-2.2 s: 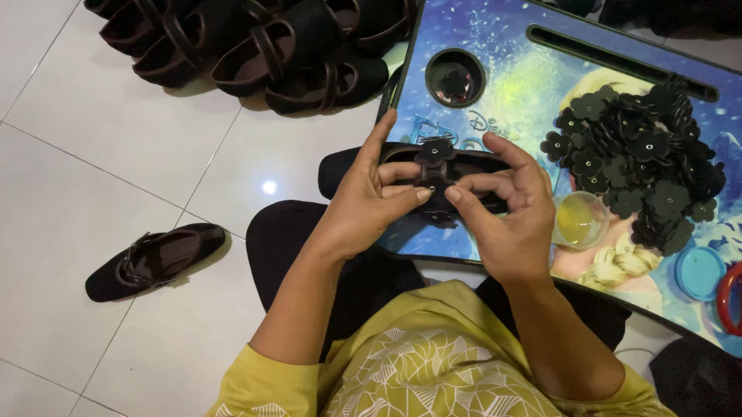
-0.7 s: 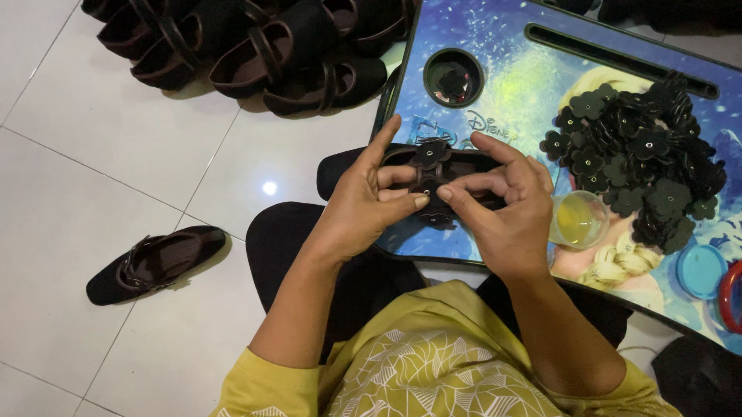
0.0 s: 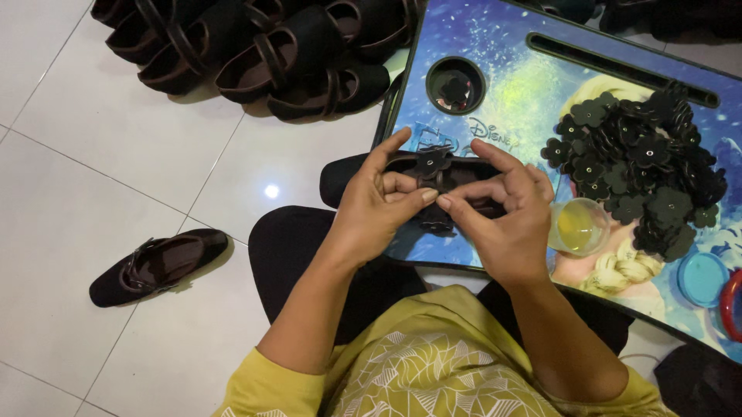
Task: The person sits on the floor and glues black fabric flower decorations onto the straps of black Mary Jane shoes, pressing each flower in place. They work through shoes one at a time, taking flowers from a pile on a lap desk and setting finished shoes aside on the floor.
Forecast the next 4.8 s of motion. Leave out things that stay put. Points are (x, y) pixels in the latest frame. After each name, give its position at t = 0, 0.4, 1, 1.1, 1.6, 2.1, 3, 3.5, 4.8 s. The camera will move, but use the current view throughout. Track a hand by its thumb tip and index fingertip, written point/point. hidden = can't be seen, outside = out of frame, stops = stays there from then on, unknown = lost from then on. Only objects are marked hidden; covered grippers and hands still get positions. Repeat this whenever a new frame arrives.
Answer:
black Mary Jane shoe: (422, 185) (423, 187) (426, 187) (426, 186) (427, 187) (429, 210) (441, 193) (439, 200) (208, 295)
left hand: (430, 197)/(404, 132) (431, 197)/(410, 145) (432, 202)/(409, 138) (431, 202)/(411, 141) (427, 197)/(415, 148) (497, 156)/(492, 97) (405, 184)/(402, 185) (404, 201)/(404, 206) (203, 293)/(207, 303)
right hand: (441, 206)/(473, 148) (430, 219)/(464, 147) (452, 184)/(439, 151) (445, 184)/(431, 145) (446, 181)/(430, 143) (487, 236)/(579, 144) (434, 228)/(529, 171) (458, 213)/(512, 155) (534, 209)/(531, 204)

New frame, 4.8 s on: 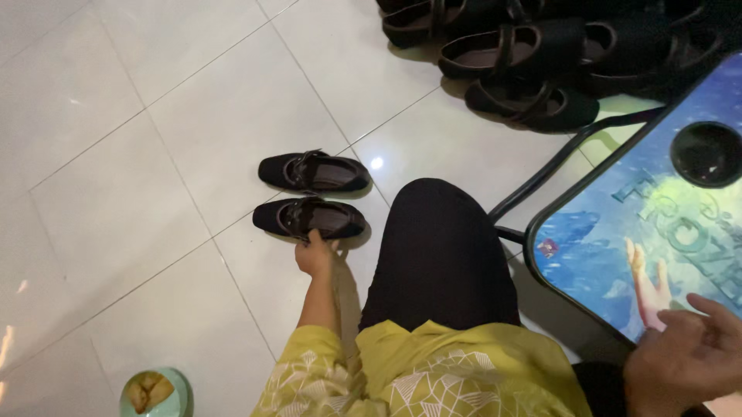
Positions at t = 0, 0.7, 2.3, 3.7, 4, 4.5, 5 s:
black fabric flower: hidden hidden hidden (602, 330) (599, 316) (611, 323) (661, 366)
left hand: (309, 215)/(305, 225) (410, 138)/(357, 100) unknown
right hand: (682, 332)/(681, 325) (607, 334)/(724, 345) (661, 369)/(737, 380) (638, 379)/(704, 366) (654, 380)/(716, 370) (644, 395)/(701, 400) outside/(699, 389)

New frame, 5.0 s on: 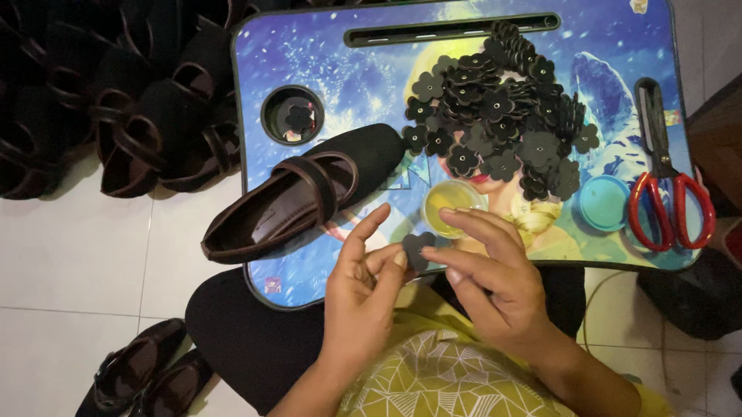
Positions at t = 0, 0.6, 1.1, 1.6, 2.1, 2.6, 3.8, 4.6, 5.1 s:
black Mary Jane shoe: (305, 193) (305, 193) (305, 193) (305, 193) (305, 193) (318, 216) (305, 237) stops
black fabric flower: (419, 250) (422, 262) (414, 259) (412, 271) (403, 279) (371, 265) (328, 273) (320, 268) (304, 246)
left hand: (400, 258)/(385, 210) (398, 262)/(374, 210) (390, 263)/(368, 213) (389, 269)/(375, 217) (361, 258)/(343, 228) (338, 243)/(314, 250) (280, 255)/(311, 271) (332, 267)/(320, 271) (314, 243)/(315, 250)
right hand: (454, 271)/(433, 251) (454, 269)/(433, 250) (447, 278)/(422, 260) (454, 263)/(449, 240) (427, 267)/(440, 227) (400, 262)/(396, 191) (358, 268)/(354, 199) (352, 268)/(343, 203) (376, 261)/(377, 198)

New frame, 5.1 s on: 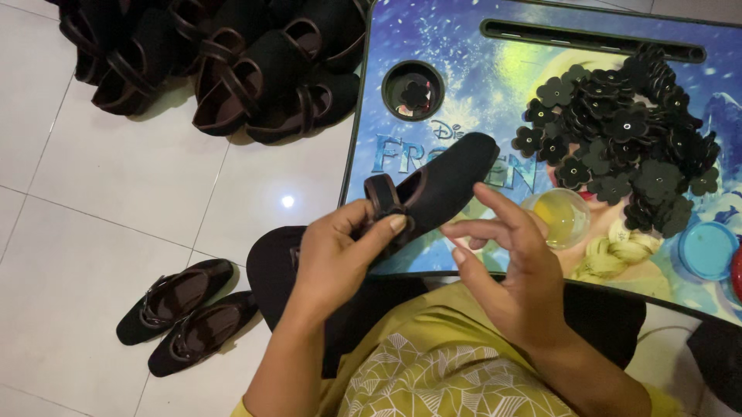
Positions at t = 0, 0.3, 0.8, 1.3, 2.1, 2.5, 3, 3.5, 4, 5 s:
black Mary Jane shoe: (400, 208) (395, 205) (372, 195) (380, 188) (408, 177) stops
black fabric flower: (393, 220) (389, 209) (356, 201) (389, 160) (415, 140) stops
black fabric flower: hidden hidden hidden hidden (522, 266) (478, 277) (479, 259) (499, 267) (499, 272) (486, 266)
left hand: (401, 221)/(394, 228) (400, 214)/(387, 220) (353, 209)/(343, 222) (408, 207)/(390, 174) (518, 274)/(523, 257) (462, 272)/(469, 260) (469, 268)/(463, 226) (479, 268)/(476, 223) (477, 268)/(474, 218) (463, 263)/(459, 217)
right hand: (457, 254)/(482, 191) (484, 272)/(511, 214) (575, 275)/(638, 234) (567, 209)/(654, 155) (560, 258)/(586, 216) (512, 253)/(538, 221) (518, 274)/(550, 249) (550, 306)/(539, 284) (530, 290)/(517, 271) (515, 300)/(500, 278)

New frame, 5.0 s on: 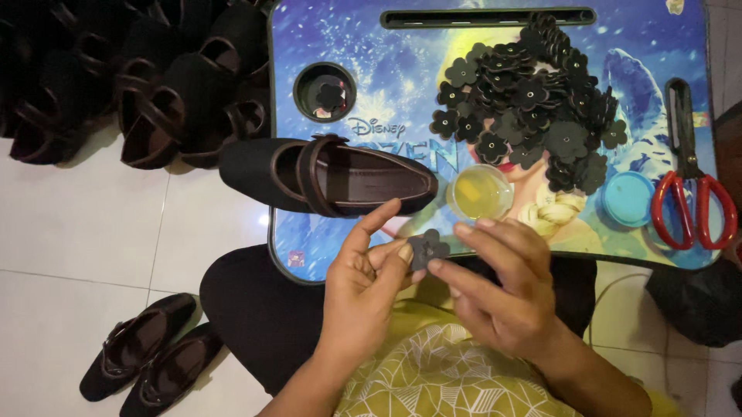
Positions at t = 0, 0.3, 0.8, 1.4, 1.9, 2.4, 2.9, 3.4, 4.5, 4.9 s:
black Mary Jane shoe: (328, 177) (328, 177) (328, 177) (335, 185) (337, 233) (335, 232) (335, 230) (339, 229) (350, 248) (298, 228)
black fabric flower: (328, 138) (328, 138) (328, 138) (330, 147) (320, 190) (321, 189) (322, 189) (326, 190) hidden hidden
black fabric flower: (428, 249) (416, 259) (393, 288) (367, 231) (366, 252) (357, 250) (355, 250) (355, 249) hidden hidden
left hand: (405, 251)/(398, 206) (395, 256)/(391, 210) (383, 272)/(387, 239) (354, 230)/(333, 212) (376, 285)/(350, 247) (374, 261)/(346, 252) (373, 257)/(347, 255) (371, 256)/(350, 251) (369, 289)/(344, 286) (321, 270)/(299, 261)
right hand: (459, 276)/(439, 258) (461, 272)/(447, 256) (426, 270)/(434, 228) (400, 232)/(402, 167) (406, 249)/(386, 181) (398, 244)/(376, 183) (394, 247)/(375, 184) (393, 251)/(378, 189) (409, 283)/(421, 230) (582, 190)/(683, 151)

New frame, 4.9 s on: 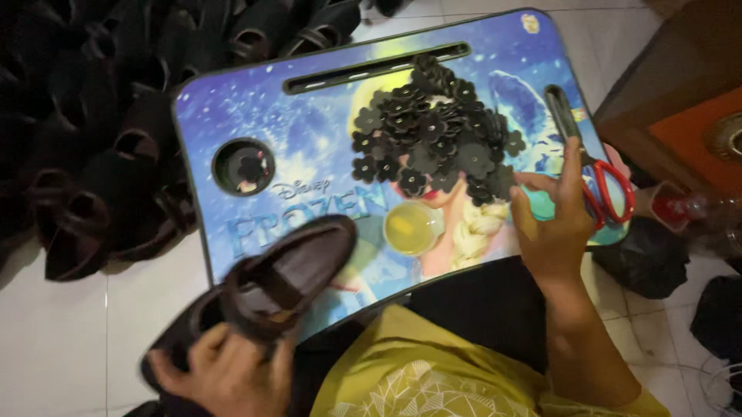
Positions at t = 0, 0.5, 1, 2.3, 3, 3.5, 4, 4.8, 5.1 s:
black Mary Jane shoe: (255, 299) (259, 260) (264, 256) stops
black fabric flower: hidden hidden (435, 291) (375, 285) (383, 278) (394, 285) (396, 292) (384, 287) (382, 289)
left hand: (292, 331)/(267, 329) (291, 296)/(232, 290) (417, 295)/(422, 278) (371, 294)/(356, 266) (371, 290)/(361, 263) (378, 296)/(368, 263) (379, 299)/(366, 264) (365, 296)/(354, 262) (362, 295)/(352, 263)
right hand: (507, 192)/(572, 143) (470, 169)/(512, 109) (464, 329)/(469, 305) (406, 262)/(416, 227) (430, 298)/(430, 273) (417, 290)/(398, 279) (423, 290)/(400, 278) (416, 297)/(392, 286) (416, 304)/(388, 296)

